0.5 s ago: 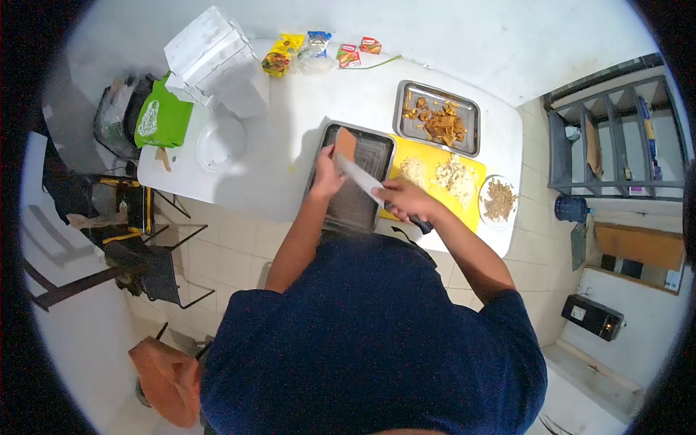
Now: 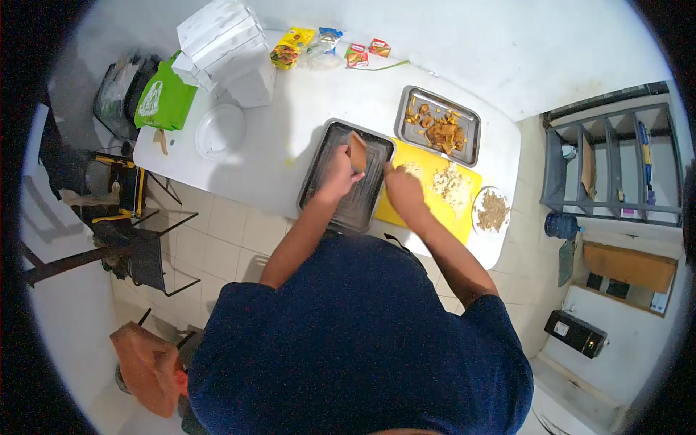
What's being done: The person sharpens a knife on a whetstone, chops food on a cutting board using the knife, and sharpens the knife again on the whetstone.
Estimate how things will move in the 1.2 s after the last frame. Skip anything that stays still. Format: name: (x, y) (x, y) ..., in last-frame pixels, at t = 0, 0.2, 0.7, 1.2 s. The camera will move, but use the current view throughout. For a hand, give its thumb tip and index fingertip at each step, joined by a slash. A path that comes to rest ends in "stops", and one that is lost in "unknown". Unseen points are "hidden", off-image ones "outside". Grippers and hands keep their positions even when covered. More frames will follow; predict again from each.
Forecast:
right hand: (388, 174)/(394, 174) (381, 190)/(388, 191) (385, 175)/(393, 174) (386, 179)/(389, 190)

